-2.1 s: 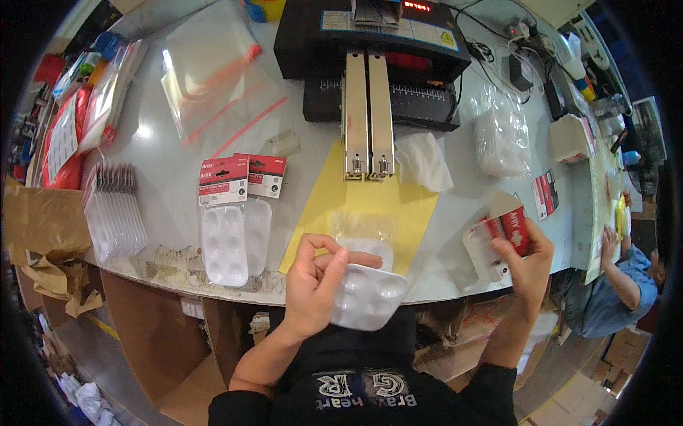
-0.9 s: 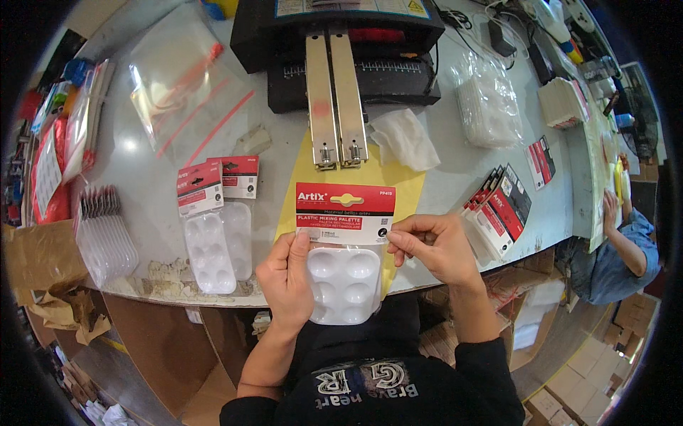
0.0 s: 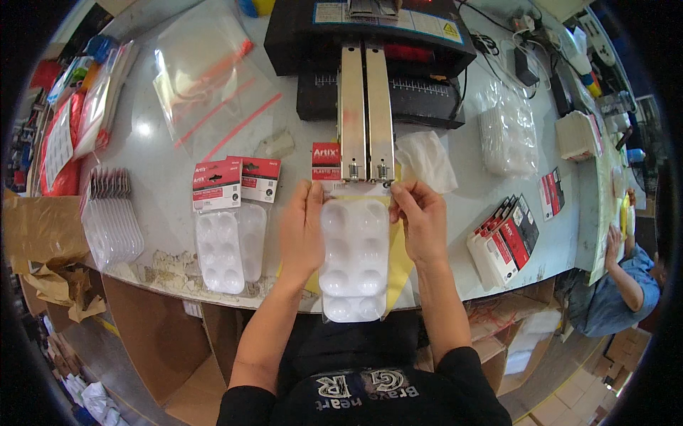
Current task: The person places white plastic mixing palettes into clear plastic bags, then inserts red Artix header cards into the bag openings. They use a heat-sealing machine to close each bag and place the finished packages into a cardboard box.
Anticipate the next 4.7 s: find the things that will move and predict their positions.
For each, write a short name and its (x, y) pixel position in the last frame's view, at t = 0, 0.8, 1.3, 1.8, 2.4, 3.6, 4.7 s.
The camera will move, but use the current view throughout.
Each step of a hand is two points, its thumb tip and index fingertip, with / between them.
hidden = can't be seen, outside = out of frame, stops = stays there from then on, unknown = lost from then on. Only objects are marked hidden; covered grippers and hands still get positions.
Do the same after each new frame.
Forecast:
bagged white palette: (354, 247) (166, 238) stops
red Artix header card: (350, 167) (171, 186) stops
bagged white palette: (354, 307) (353, 280) (369, 313) (357, 311) (353, 285) (196, 253) (196, 253)
red Artix header card: hidden (518, 235) (416, 264) (382, 244) (354, 209) (213, 177) (213, 177)
bagged white palette: hidden hidden hidden hidden hidden (349, 270) (342, 297)
red Artix header card: hidden hidden hidden hidden hidden (517, 247) (357, 231)
left hand: (317, 187)/(323, 206) (317, 242)/(303, 241) (353, 274)/(357, 268) (335, 259)/(339, 260) (316, 224)/(322, 237) (332, 234)/(329, 234) (314, 243)/(325, 246)
right hand: (395, 191)/(394, 198) (497, 249)/(527, 207) (404, 275)/(417, 240) (394, 259)/(410, 237) (395, 228)/(393, 239) (501, 247)/(526, 222) (397, 256)/(392, 259)

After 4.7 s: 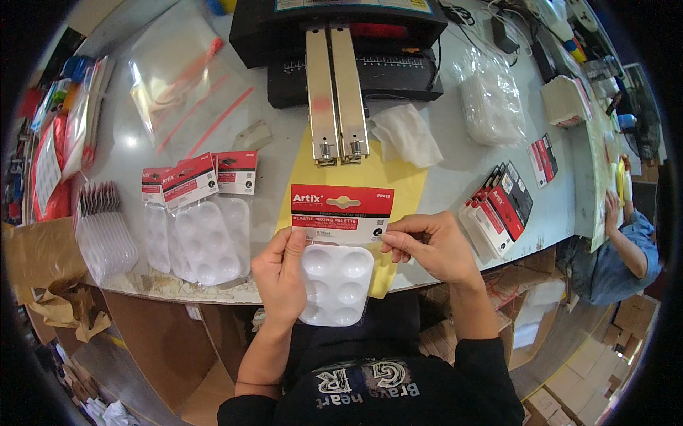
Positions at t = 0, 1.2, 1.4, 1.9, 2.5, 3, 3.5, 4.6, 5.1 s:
bagged white palette: (335, 283) (205, 238) stops
red Artix header card: (341, 214) (163, 194) stops
bagged white palette: hidden (336, 254) (339, 256) (361, 286) (357, 294) (340, 282) (341, 260) (338, 227) (260, 229)
red Artix header card: hidden (500, 205) (506, 203) (464, 230) (382, 228) (342, 211) (334, 190) (327, 151) (299, 164)
left hand: (298, 230)/(311, 233) (295, 218)/(275, 211) (316, 210)/(304, 212) (343, 250)/(344, 236) (331, 247)/(335, 248) (297, 234)/(308, 237) (299, 202)/(310, 217) (290, 170)/(296, 191) (215, 199)/(204, 190)
right hand: (384, 236)/(381, 239) (487, 221)/(521, 180) (494, 214)/(520, 180) (450, 239)/(451, 204) (392, 233)/(399, 213) (390, 239)/(386, 242) (377, 205)/(374, 212) (375, 166)/(370, 174) (480, 226)/(524, 180)

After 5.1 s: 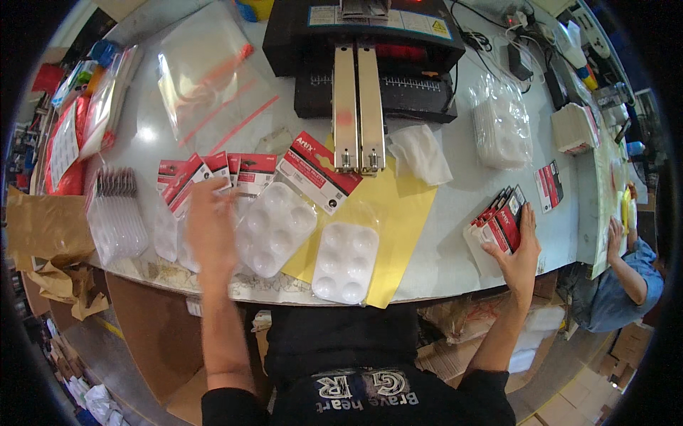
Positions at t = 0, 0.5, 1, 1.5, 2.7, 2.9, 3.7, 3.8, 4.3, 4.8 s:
bagged white palette: (274, 229) (180, 236) (169, 234) (169, 234) (169, 234) (169, 234) hidden hidden hidden hidden
red Artix header card: (318, 173) (183, 178) (175, 186) (175, 186) (175, 186) (175, 186) hidden hidden hidden hidden
bagged white palette: (345, 262) (345, 262) (365, 285) (358, 293) (349, 253) (348, 247) (168, 232) stops
red Artix header card: (504, 229) (510, 226) (409, 229) (378, 236) (348, 187) (347, 181) (186, 182) stops
bagged white palette: hidden hidden hidden hidden (340, 294) (340, 294) (340, 294) (345, 266) (368, 289) (366, 290)
red Artix header card: hidden hidden hidden hidden hidden hidden (505, 225) (505, 227) (462, 245) (386, 233)
left hand: (234, 196)/(224, 187) (212, 185)/(184, 175) (352, 250)/(354, 245) (349, 252)/(351, 254) (309, 203)/(317, 222) (313, 192)/(320, 212) (255, 203)/(232, 195) (322, 227)/(300, 216) (358, 254)/(364, 245) (356, 253)/(358, 256)
right hand: (484, 246)/(529, 203) (482, 251)/(523, 207) (395, 251)/(410, 207) (370, 250)/(388, 226) (390, 210)/(389, 217) (386, 199)/(385, 205) (485, 247)/(528, 197) (484, 247)/(524, 198) (439, 255)/(458, 211) (383, 254)/(401, 232)

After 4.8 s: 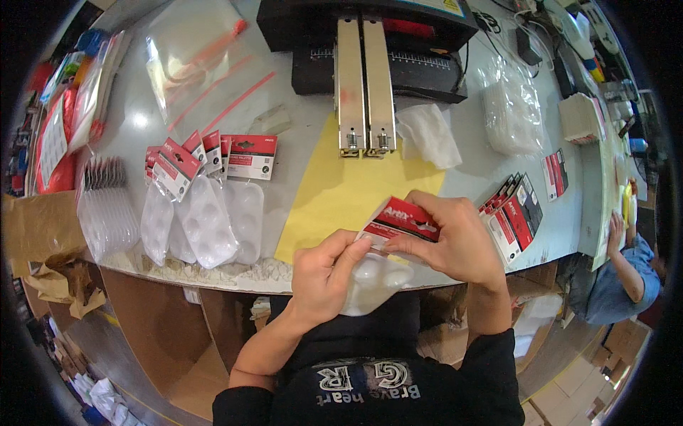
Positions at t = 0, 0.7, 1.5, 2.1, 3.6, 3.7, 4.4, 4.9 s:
bagged white palette: (374, 283) (354, 281) (355, 219) (177, 215) (138, 208) stops
red Artix header card: (400, 226) (359, 211) (349, 141) (172, 152) (145, 149) stops
stack of bagged palettes: (513, 115) (513, 115) (513, 115) (507, 114) (355, 298) stops
bagged white palette: hidden hidden hidden hidden (363, 278) (363, 278) (365, 301) (363, 300)
red Artix header card: hidden hidden hidden hidden (515, 216) (516, 218) (392, 235) (384, 233)
left hand: (360, 242)/(363, 244) (312, 224)/(322, 232) (312, 157)/(316, 181) (209, 205)/(176, 177) (337, 237)/(321, 233) (336, 237)/(322, 236) (355, 259)/(356, 257) (333, 248)/(339, 250)
right hand: (390, 243)/(409, 219) (398, 242)/(398, 247) (398, 163)/(393, 170) (516, 122)/(539, 119) (494, 237)/(534, 194) (494, 238)/(534, 194) (379, 244)/(410, 226) (407, 221)/(422, 218)

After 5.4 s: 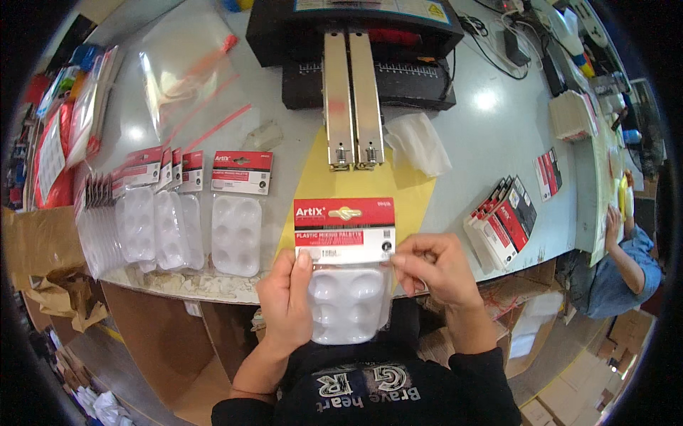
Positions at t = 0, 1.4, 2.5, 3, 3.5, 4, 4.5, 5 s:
bagged white palette: (347, 302) (208, 234) stops
red Artix header card: (345, 230) (189, 173) stops
bagged white palette: hidden (361, 285) (347, 296) (344, 299) (346, 235) (248, 227) stops
red Artix header card: hidden (508, 229) (353, 223) (342, 221) (339, 152) (229, 166) stops
bagged white palette: hidden hidden hidden hidden (354, 299) (357, 281) (376, 311) (372, 310)
red Artix header card: hidden hidden hidden hidden hidden (505, 217) (429, 242) (394, 249)
left hand: (302, 248)/(314, 251) (343, 242)/(330, 235) (310, 244)/(320, 250) (298, 235)/(311, 240) (305, 176)/(313, 187) (329, 234)/(315, 228) (356, 266)/(356, 259) (351, 265)/(353, 263)
right hand: (393, 251)/(387, 258) (485, 250)/(519, 210) (399, 249)/(399, 245) (390, 241)/(387, 245) (393, 180)/(390, 179) (486, 238)/(524, 193) (418, 262)/(433, 226) (387, 266)/(402, 231)

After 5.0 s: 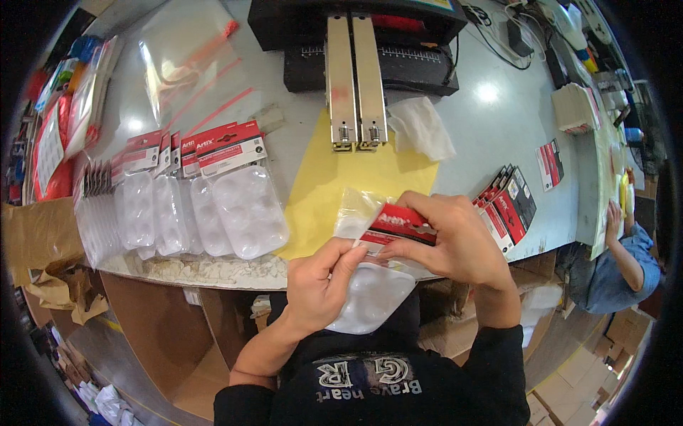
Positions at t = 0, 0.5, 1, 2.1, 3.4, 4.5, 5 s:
bagged white palette: (374, 295) (351, 279) (346, 244) (347, 304) (339, 305) stops
red Artix header card: (397, 231) (361, 200) (342, 162) (368, 239) (356, 242) stops
strip of staples: hidden hidden hidden hidden hidden (386, 51) (340, 259)
metal staple magazine: hidden hidden hidden (343, 144) (346, 165) (342, 179) (342, 179)
metal staple magazine: hidden hidden hidden (370, 142) (370, 175) stops
left hand: (353, 247)/(354, 246) (310, 223)/(322, 227) (302, 180)/(314, 188) (330, 248)/(325, 252) (337, 187)/(343, 181) (283, 188)/(270, 157) (317, 258)/(326, 237)
right hand: (390, 249)/(405, 213) (400, 230)/(395, 238) (388, 183)/(382, 194) (437, 151)/(447, 128) (387, 191)/(384, 186) (405, 77)/(405, 68) (386, 281)/(381, 253)

